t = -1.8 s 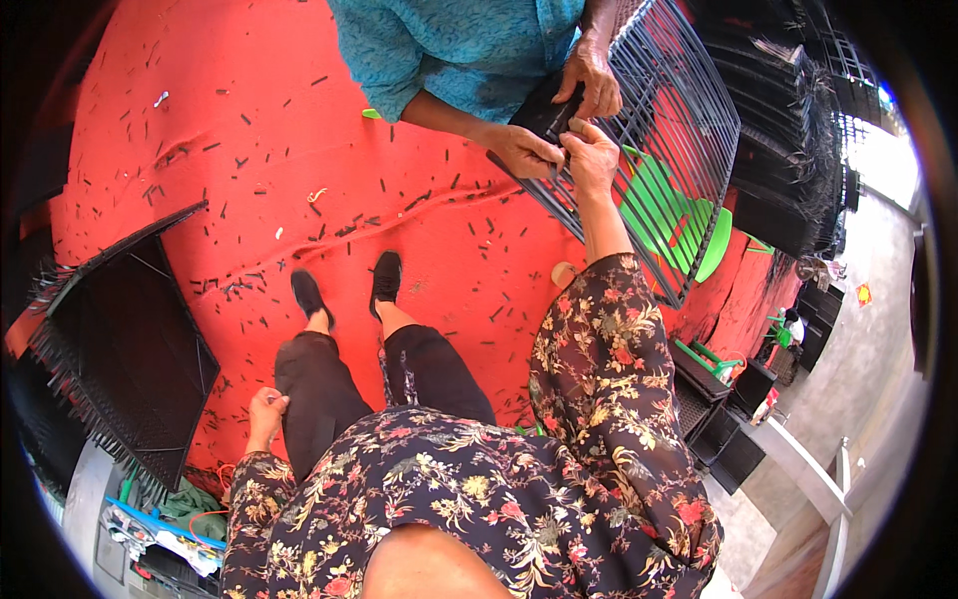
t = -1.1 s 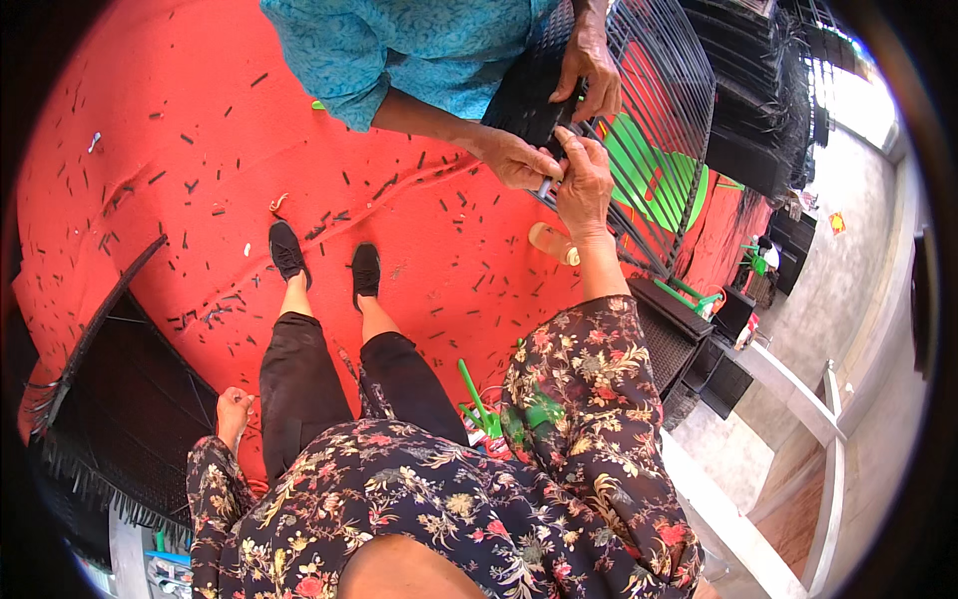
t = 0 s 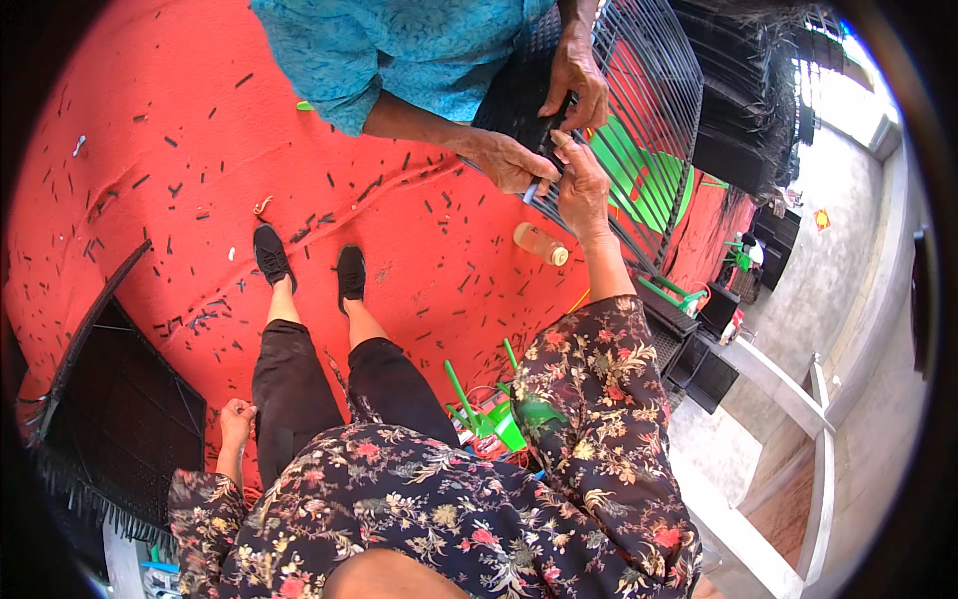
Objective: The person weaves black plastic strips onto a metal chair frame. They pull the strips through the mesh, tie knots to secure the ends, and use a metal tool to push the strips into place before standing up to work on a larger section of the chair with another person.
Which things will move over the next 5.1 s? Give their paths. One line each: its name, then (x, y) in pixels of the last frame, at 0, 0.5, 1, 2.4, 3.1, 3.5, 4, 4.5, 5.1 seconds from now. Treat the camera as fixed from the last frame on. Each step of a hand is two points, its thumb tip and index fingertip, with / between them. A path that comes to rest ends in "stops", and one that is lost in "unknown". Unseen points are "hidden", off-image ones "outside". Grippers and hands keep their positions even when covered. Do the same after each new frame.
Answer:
right hand: (574, 166)/(555, 132) (551, 170)/(539, 136) (558, 143)/(557, 148) (550, 156)/(556, 132) (521, 160)/(552, 127) (520, 160)/(554, 128) (521, 163)/(553, 129) (527, 158)/(556, 127) (547, 147)/(554, 130)

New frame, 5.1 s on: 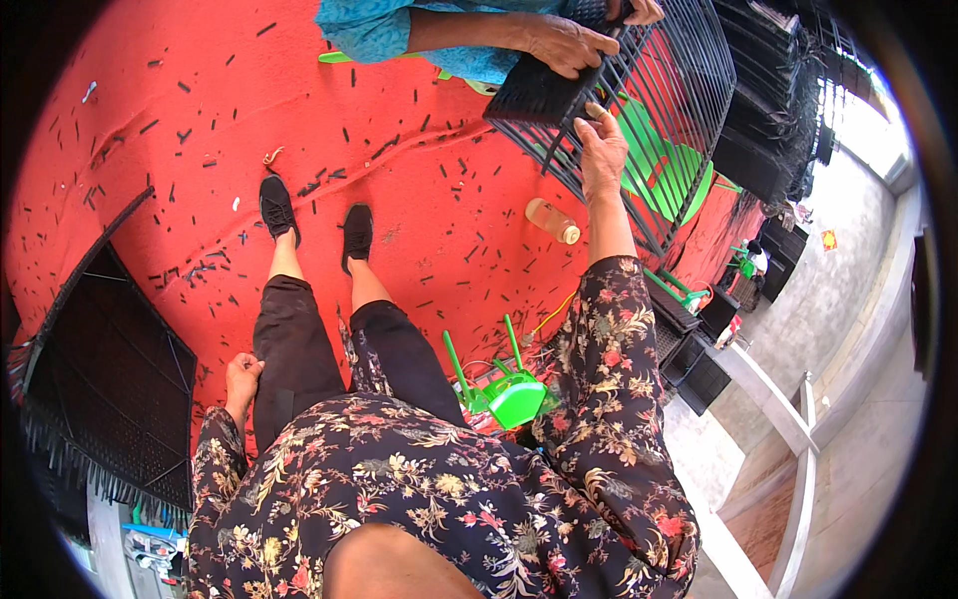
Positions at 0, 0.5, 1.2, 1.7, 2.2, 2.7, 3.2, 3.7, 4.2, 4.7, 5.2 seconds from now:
left hand: (261, 363)/(256, 366) (262, 363)/(257, 366) (260, 364)/(255, 367) (258, 363)/(253, 366) (256, 361)/(252, 364) (256, 361)/(252, 363) (255, 361)/(250, 363) (239, 349)/(234, 350) (215, 330)/(211, 332) (241, 319)/(235, 319) (251, 323)/(245, 323)
right hand: (576, 120)/(584, 105) (579, 116)/(588, 105) (568, 123)/(582, 106) (571, 118)/(579, 109) (574, 111)/(587, 112) (570, 117)/(585, 103) (578, 99)/(604, 84) (573, 92)/(609, 74) (562, 99)/(596, 82) (544, 102)/(585, 76) (540, 96)/(584, 74)

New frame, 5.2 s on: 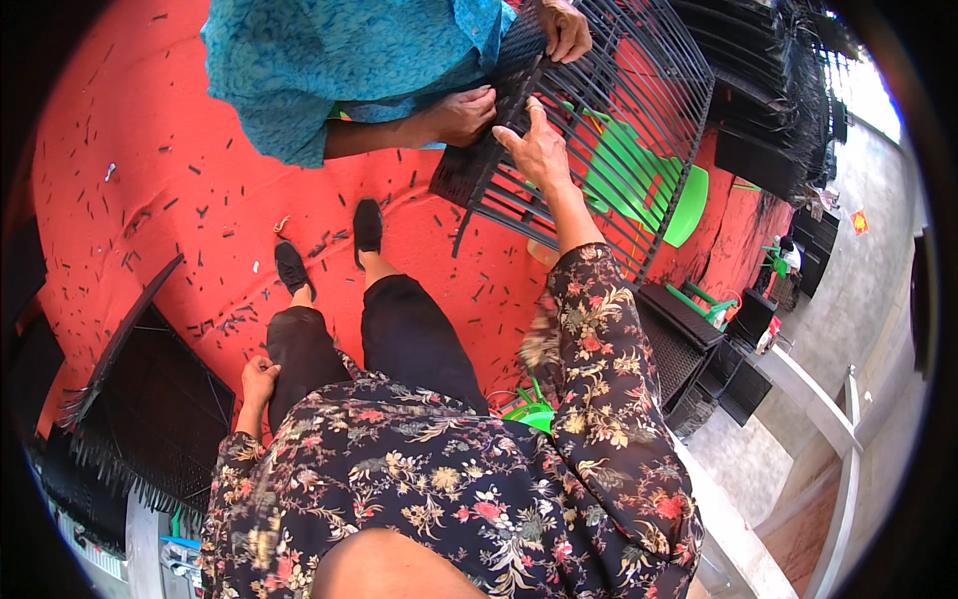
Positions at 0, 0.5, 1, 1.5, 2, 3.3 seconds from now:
metal chair frame with black woven strips: (584, 126) (586, 127) (588, 128) (581, 136) (583, 139) (594, 142)

